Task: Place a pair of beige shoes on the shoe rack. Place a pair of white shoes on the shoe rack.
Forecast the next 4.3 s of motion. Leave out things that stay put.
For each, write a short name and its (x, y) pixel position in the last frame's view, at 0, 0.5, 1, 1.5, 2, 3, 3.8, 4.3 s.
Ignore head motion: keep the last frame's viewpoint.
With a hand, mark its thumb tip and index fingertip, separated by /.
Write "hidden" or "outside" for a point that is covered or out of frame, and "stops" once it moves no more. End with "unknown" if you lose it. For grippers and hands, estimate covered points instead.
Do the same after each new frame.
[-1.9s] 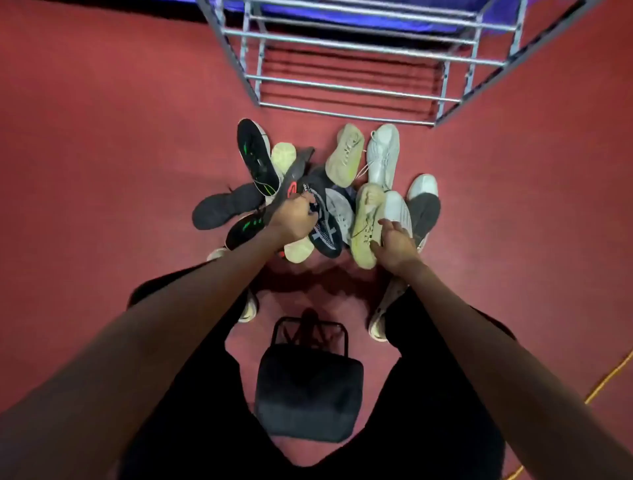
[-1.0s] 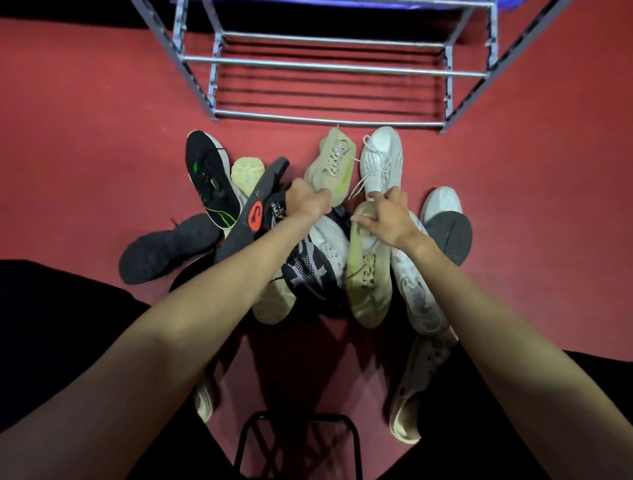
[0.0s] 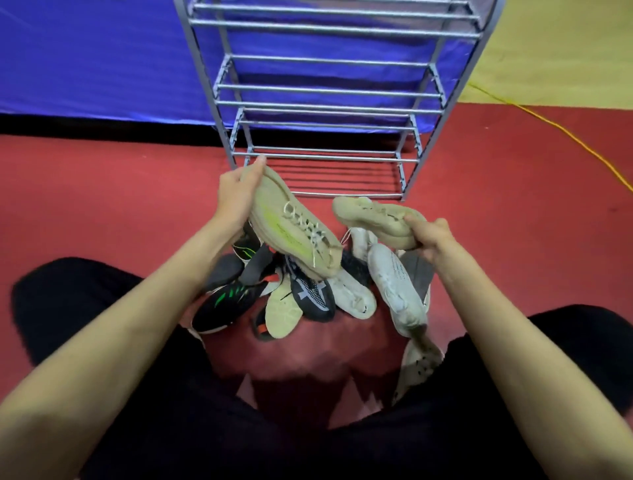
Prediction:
beige sneaker: (294, 226) (296, 247) (294, 222) (332, 216) (333, 206) (361, 169) stops
beige sneaker: (378, 220) (349, 220) (336, 213) (373, 209) (384, 187) (385, 168) stops
white sneaker with green stripe: (362, 240) (362, 240) (362, 240) (362, 240) (362, 240) (362, 240) (362, 240) (362, 223)
left hand: (266, 156)/(273, 181) (254, 156)/(267, 180) (253, 144)/(250, 163) (343, 228)/(341, 236) (332, 216)/(332, 220) (359, 191)/(359, 189) (351, 219)/(351, 219) (364, 249)/(357, 250)
right hand: (403, 215)/(414, 222) (365, 259)/(346, 249) (340, 243)/(324, 239) (371, 218)/(357, 223) (383, 200)/(382, 208) (394, 182)/(395, 183) (377, 223)/(384, 222) (394, 251)/(399, 247)

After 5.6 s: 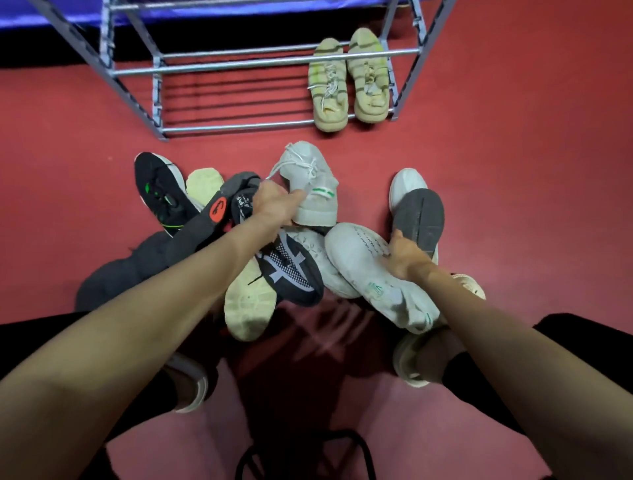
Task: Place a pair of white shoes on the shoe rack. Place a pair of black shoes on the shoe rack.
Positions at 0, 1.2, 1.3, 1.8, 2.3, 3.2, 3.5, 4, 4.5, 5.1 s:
white sneaker with green stripe: (310, 184) (235, 208) (228, 210) (220, 222) (196, 175) (185, 93) (186, 85) (186, 88) stops
white sneaker with green stripe: (381, 277) (326, 221) (307, 209) (304, 218) (288, 166) (242, 95) (236, 85) (226, 85) stops
black and white patterned sneaker: (284, 259) (284, 259) (284, 259) (284, 259) (284, 259) (284, 259) (284, 259) (284, 259) (284, 259) (269, 241)
left hand: (303, 191)/(297, 206) (219, 252)/(208, 239) (209, 253)/(199, 240) (213, 254)/(220, 252) (184, 213)/(197, 212) (173, 130)/(185, 130) (176, 120)/(185, 117) (171, 113)/(185, 116) (198, 161)/(199, 158) (212, 241)/(192, 217)
right hand: (380, 255)/(393, 245) (343, 233)/(349, 238) (320, 229)/(320, 235) (303, 253)/(304, 256) (314, 195)/(316, 213) (265, 115)/(259, 124) (257, 103)/(257, 110) (244, 104)/(242, 116) (249, 147)/(246, 143) (282, 262)/(296, 236)

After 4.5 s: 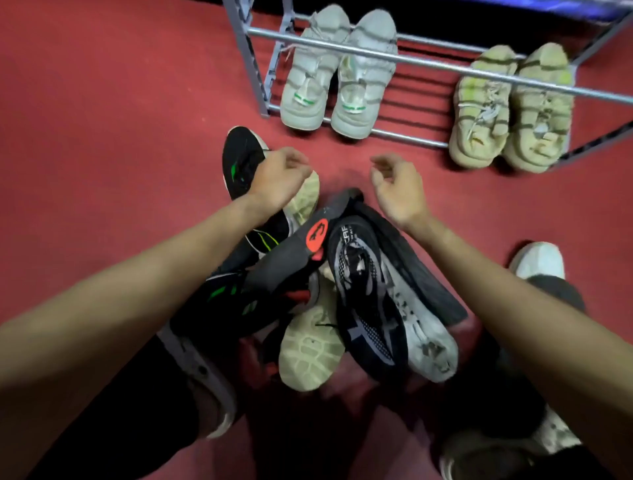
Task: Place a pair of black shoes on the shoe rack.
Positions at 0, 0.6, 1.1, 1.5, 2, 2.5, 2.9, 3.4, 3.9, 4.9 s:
black sneaker with orange marks: (549, 302) (549, 302) (549, 302) (549, 302) (533, 321) (530, 309) (508, 307) (494, 305) (495, 287) (546, 260)
black sneaker with orange marks: (413, 265) (413, 265) (413, 265) (413, 265) (413, 265) (413, 265) (413, 265) (413, 265) (395, 248) (455, 181)
black and white patterned sneaker: (366, 297) (356, 279) (382, 312) (414, 341) (405, 296) (401, 270) (395, 278) (382, 320) (392, 320) (392, 320)
left hand: (309, 168)/(310, 162) (302, 278)/(285, 237) (348, 300)/(343, 245) (391, 345)/(378, 331) (374, 316)/(364, 313) (364, 293)/(359, 296) (362, 300)/(359, 305) (347, 323)/(335, 308) (370, 239)/(394, 222) (522, 107)/(513, 95)
right hand: (375, 169)/(370, 159) (371, 325)/(393, 293) (410, 332)/(409, 322) (469, 344)/(461, 326) (475, 368)/(540, 342) (582, 357)/(561, 314) (551, 365)/(524, 330) (513, 347)/(484, 322) (506, 332)/(503, 314) (562, 322)/(584, 293)

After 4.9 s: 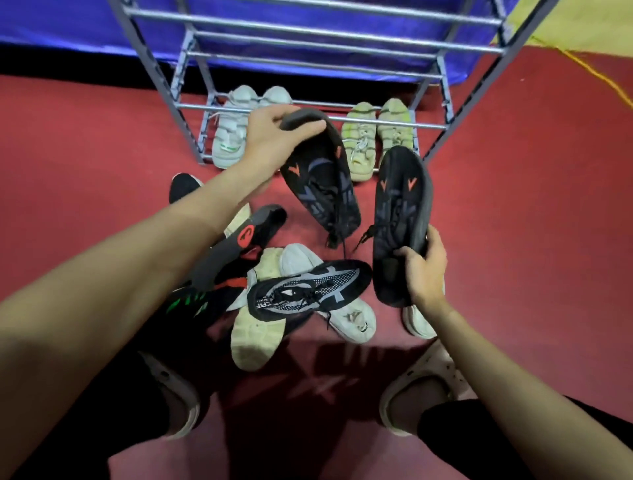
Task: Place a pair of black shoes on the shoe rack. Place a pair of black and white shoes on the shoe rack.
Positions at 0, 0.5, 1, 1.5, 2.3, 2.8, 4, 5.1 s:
black sneaker with orange marks: (401, 226) (373, 257) (341, 282) (338, 295) (306, 143) (268, 78) (254, 95) (254, 95)
black sneaker with orange marks: (319, 178) (282, 273) (279, 279) (275, 283) (208, 120) (196, 62) (197, 96) (197, 96)
black and white patterned sneaker: (309, 290) (309, 290) (309, 290) (309, 290) (309, 290) (309, 290) (309, 290) (322, 297)
left hand: (324, 129)/(316, 123) (323, 208)/(291, 213) (286, 271)/(253, 262) (282, 312)/(278, 313) (211, 145)/(206, 155) (203, 91)/(198, 98) (215, 207)/(217, 201) (284, 341)/(276, 309)
right hand: (398, 252)/(405, 231) (378, 276)/(378, 257) (349, 294)/(351, 276) (344, 285)/(339, 296) (338, 151)/(335, 146) (293, 86)/(294, 87) (279, 204)/(281, 190) (304, 299)/(316, 306)

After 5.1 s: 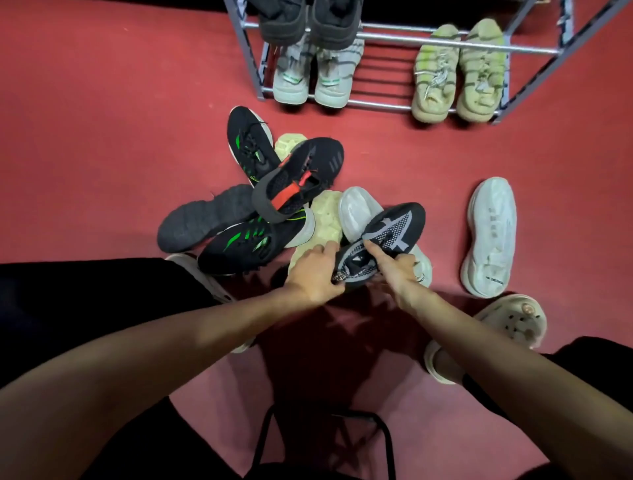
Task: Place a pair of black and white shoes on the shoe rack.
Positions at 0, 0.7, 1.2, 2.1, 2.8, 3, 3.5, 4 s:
black and white patterned sneaker: (381, 243) (381, 247) (376, 260) (376, 260) (376, 260) (376, 260) (381, 250) (420, 230)
black and white patterned sneaker: (205, 218) (199, 217) (208, 212) (330, 177) (349, 196) (349, 199) (349, 200) (368, 193)
left hand: (341, 281)/(334, 250) (232, 225)/(213, 210) (222, 227)/(214, 195) (309, 224)/(306, 138) (316, 210)/(313, 222) (319, 236)/(317, 233) (335, 236)/(315, 222) (348, 231)/(346, 224)
right hand: (364, 243)/(375, 251) (370, 257)/(403, 239) (304, 238)/(314, 213) (337, 180)/(312, 202) (388, 178)/(393, 185) (393, 177)/(391, 177) (354, 279)/(372, 277) (431, 233)/(419, 237)

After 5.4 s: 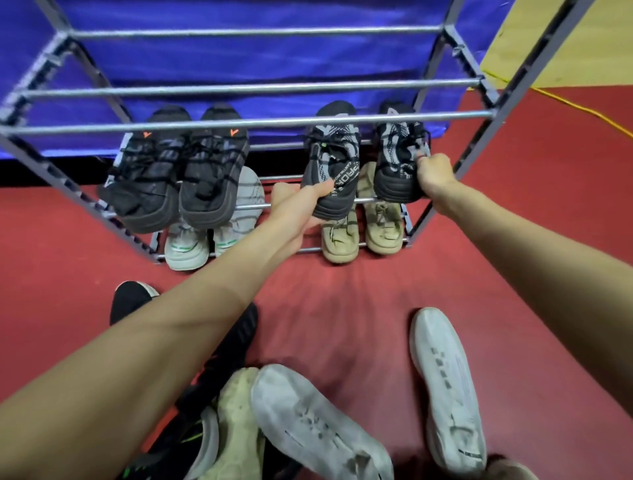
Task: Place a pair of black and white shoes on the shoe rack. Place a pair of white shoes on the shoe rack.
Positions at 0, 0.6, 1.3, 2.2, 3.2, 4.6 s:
black and white patterned sneaker: (400, 151) (405, 151) (405, 180) stops
black and white patterned sneaker: (333, 160) (355, 150) (354, 164) (354, 164) hidden hidden
white sneaker with black lettering: (318, 426) (318, 426) (318, 426) (315, 441) (350, 392) (323, 139)
white sneaker with black lettering: (448, 391) (448, 391) (448, 391) (448, 391) (445, 380) (515, 113)
left hand: (333, 187)/(331, 191) (360, 167)/(345, 178) (324, 284)/(337, 284) outside (347, 478)/(336, 427) (317, 227)/(311, 190)
right hand: (417, 150)/(409, 161) (390, 196)/(412, 171) (386, 296)/(397, 258) (361, 462)/(370, 475) (420, 438)/(455, 404) (508, 179)/(558, 114)

